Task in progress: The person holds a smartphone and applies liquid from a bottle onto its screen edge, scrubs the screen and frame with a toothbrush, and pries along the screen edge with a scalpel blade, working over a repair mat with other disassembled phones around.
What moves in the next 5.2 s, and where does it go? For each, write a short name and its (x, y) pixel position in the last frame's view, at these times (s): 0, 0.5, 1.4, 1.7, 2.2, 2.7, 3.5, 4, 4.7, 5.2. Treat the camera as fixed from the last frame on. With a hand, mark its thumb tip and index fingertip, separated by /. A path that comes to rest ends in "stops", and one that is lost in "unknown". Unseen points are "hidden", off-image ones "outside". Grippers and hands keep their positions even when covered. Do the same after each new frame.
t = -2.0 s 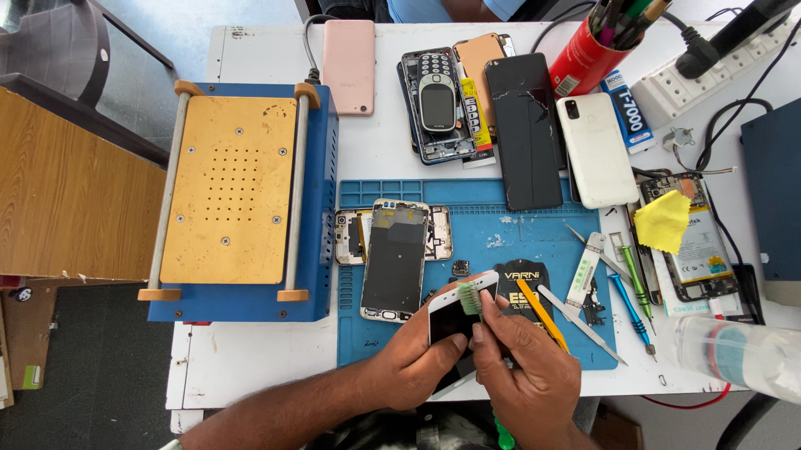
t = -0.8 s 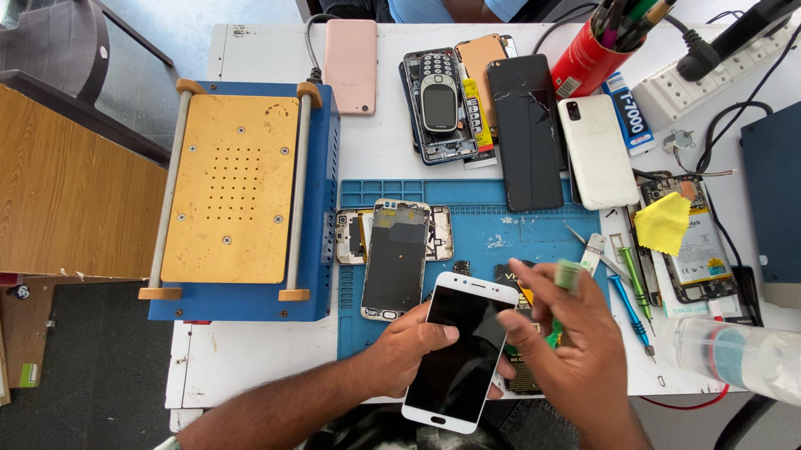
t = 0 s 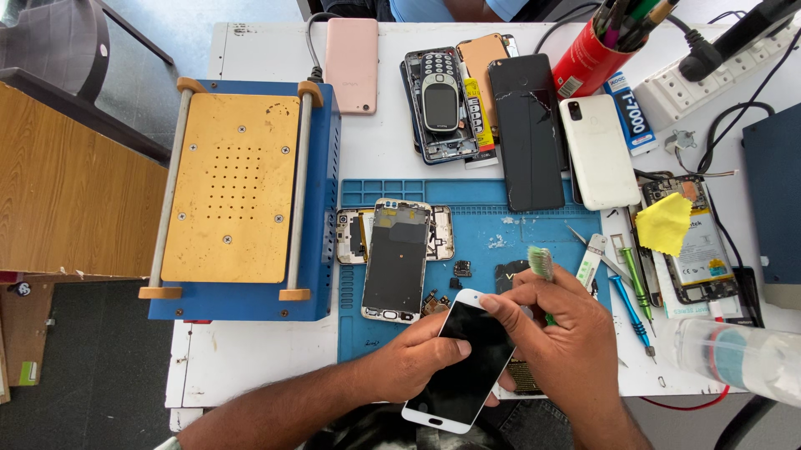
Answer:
white smartphone screen assembly: (463, 359) (465, 360) (484, 336) (482, 333) (452, 329) (448, 313) (456, 315) stops
green toothbrush: (549, 316) (577, 322) (523, 421) (518, 407) (648, 318) (634, 290) (640, 293) (640, 293) (640, 279) (656, 353)
left hand: (466, 337)/(505, 330) (462, 333)/(510, 322) (437, 279)/(473, 303) (448, 297)/(480, 302) (450, 280)/(468, 271) (434, 264)/(479, 275) (431, 262)/(486, 274) stops
right hand: (490, 304)/(501, 301) (572, 285)/(551, 291) (503, 344)/(483, 335) (499, 339)/(478, 333) (617, 286)/(603, 264) (644, 285)/(638, 265) (596, 325)/(598, 306) (617, 335)/(620, 320) (632, 270)/(658, 247) (723, 304)/(670, 318)

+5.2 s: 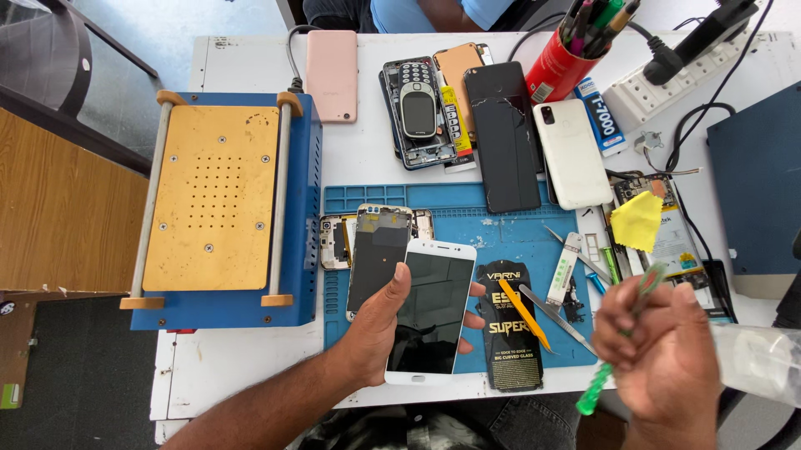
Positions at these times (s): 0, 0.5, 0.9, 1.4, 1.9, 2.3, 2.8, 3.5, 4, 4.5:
white smartphone screen assembly: (431, 311) (431, 316) (433, 316) (442, 334) (442, 326) (447, 335) (447, 344) (452, 348) (428, 323) (433, 327)
green toothbrush: (621, 337) (586, 357) (583, 354) (561, 314) (559, 320) (552, 322) (558, 321) (607, 330) (611, 288) (606, 325)
left hand: (401, 261)/(463, 273) (401, 264)/(464, 276) (404, 263)/(467, 276) (412, 283)/(481, 295) (418, 291)/(476, 299) (427, 297)/(479, 301) (432, 302)/(483, 306) (425, 299)/(484, 306) (384, 267)/(463, 278) (389, 279)/(468, 286)
right hand: (680, 289)/(635, 304) (626, 277)/(622, 321) (625, 292)/(610, 321) (566, 311)/(555, 294) (527, 326)/(491, 293) (525, 326)/(495, 293) (532, 330)/(498, 299) (568, 331)/(551, 299) (595, 280)/(596, 250) (582, 317)/(582, 302)

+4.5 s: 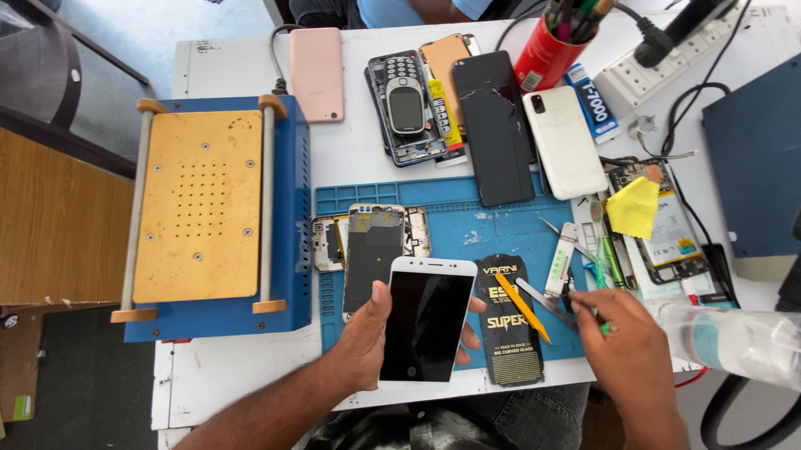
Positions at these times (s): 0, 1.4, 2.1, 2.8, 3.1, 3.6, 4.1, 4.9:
white smartphone screen assembly: (425, 324) (425, 323) (427, 326) (431, 331) (430, 324) (437, 344) (435, 345) (436, 352)
green toothbrush: (601, 315) (602, 277) stops
metal scalpel: (553, 310) (648, 315) (619, 339) (518, 388) (579, 401) (577, 338) (540, 341) (521, 368)
left hand: (378, 278)/(461, 280) (378, 279)/(461, 281) (382, 281)/(464, 283) (389, 270)/(473, 293) (391, 269)/(466, 281) (401, 286)/(480, 309) (403, 285)/(479, 308) (402, 292)/(473, 317)
right hand: (580, 307)/(579, 291) (637, 304)/(641, 298) (572, 328)/(568, 317) (499, 339)/(488, 317) (519, 341)/(518, 324) (508, 307)/(516, 290) (493, 307)/(499, 293) (479, 314)/(486, 305)

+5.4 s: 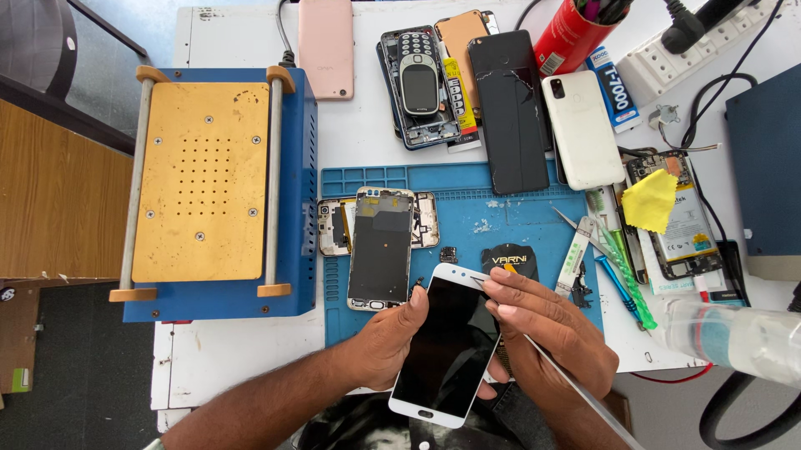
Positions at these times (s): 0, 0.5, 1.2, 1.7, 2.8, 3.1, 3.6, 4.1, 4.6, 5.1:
white smartphone screen assembly: (447, 345) (447, 345) (457, 358) (450, 352) (454, 344) (460, 332) (462, 334) (465, 340) (465, 366) (445, 345)
metal scalpel: (563, 374) (591, 333) (608, 267) (606, 332) (544, 388) (558, 381) (536, 391) (525, 403) (499, 339) (623, 324)
left hand: (417, 283)/(490, 315) (419, 291)/(493, 324) (436, 304)/(504, 322) (423, 285)/(498, 323) (425, 301)/(485, 300) (434, 323)/(468, 263) (453, 377)/(463, 262) (451, 389)/(467, 268) (419, 359)/(481, 287) (402, 302)/(488, 287)
right hand: (494, 304)/(510, 299) (508, 305)/(523, 292) (526, 302)/(531, 288) (514, 306)/(521, 299) (488, 323)/(500, 311) (495, 318)/(511, 315) (476, 329)/(491, 322) (478, 333)/(484, 329) (492, 350)/(503, 342) (551, 317)/(559, 311)

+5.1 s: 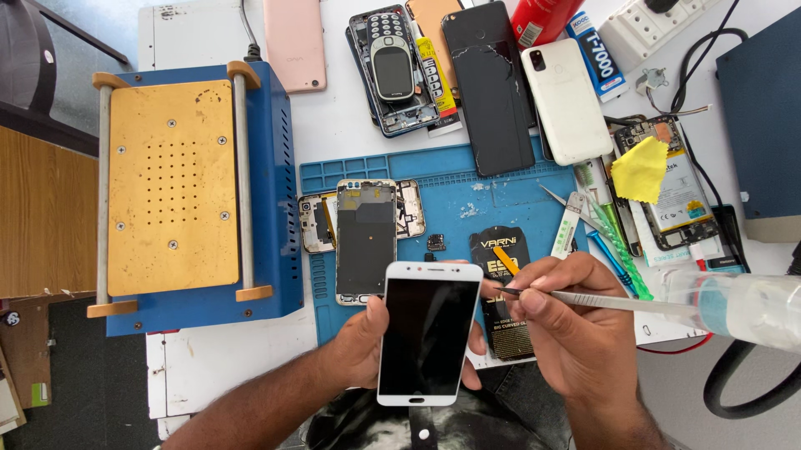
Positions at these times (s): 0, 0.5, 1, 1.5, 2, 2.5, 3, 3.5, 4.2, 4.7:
metal scalpel: (607, 301) (603, 293) (627, 317) (519, 380) (570, 386) (574, 360) (563, 339) (544, 346) (589, 239) (571, 272)
left hand: (378, 294)/(470, 271) (373, 277)/(469, 259) (374, 272)/(466, 250) (380, 282)/(458, 289) (375, 273)/(471, 270) (381, 285)/(470, 288) (385, 288)/(467, 295) (385, 289)/(468, 305) (402, 311)/(476, 295) (403, 312)/(475, 287)
right hand: (534, 299)/(542, 292) (531, 286)/(542, 283) (581, 281)/(556, 266) (477, 372)/(472, 310) (548, 387)/(526, 309) (522, 321)/(541, 302) (480, 296)/(489, 282) (470, 300)/(479, 283) (502, 278)/(493, 277) (494, 293)/(493, 276)

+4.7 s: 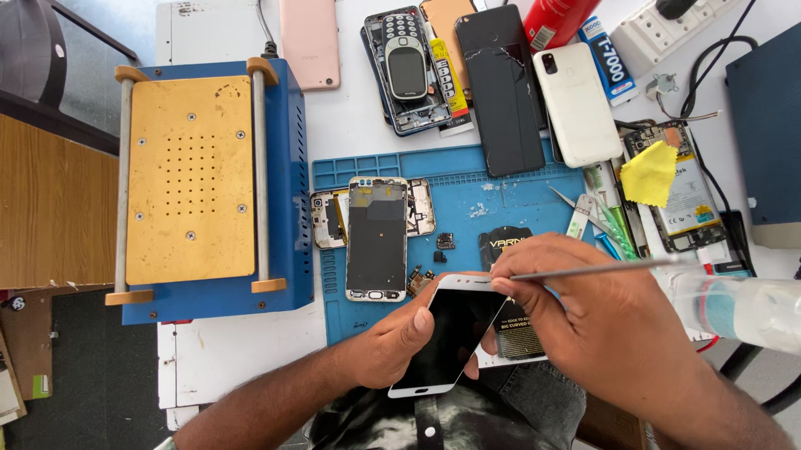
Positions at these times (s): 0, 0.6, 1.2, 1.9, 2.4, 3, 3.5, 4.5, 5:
white smartphone screen assembly: (449, 335) (447, 329) (448, 323) (434, 312) (438, 319) (445, 312) (444, 289) stops
green toothbrush: (618, 235) (618, 235) (618, 235) (618, 235) (618, 235) (635, 226) (497, 303) (468, 316) (481, 293)
metal scalpel: (586, 270) (560, 285) (496, 346) (697, 294) (605, 254) stops
left hand: (419, 306)/(487, 284) (423, 294)/(483, 272) (416, 306)/(455, 259) (390, 277)/(463, 251) (396, 282)/(467, 256) (401, 279)/(475, 256) (414, 286)/(446, 226) (439, 324)/(458, 249) (440, 316)/(458, 252)
right hand: (508, 289)/(507, 272) (500, 289)/(495, 267) (473, 291)/(469, 271) (612, 268)/(610, 265) (597, 305)/(611, 309) (629, 252)/(638, 229) (504, 334)/(493, 291) (476, 337)/(463, 288) (480, 334)/(465, 287)

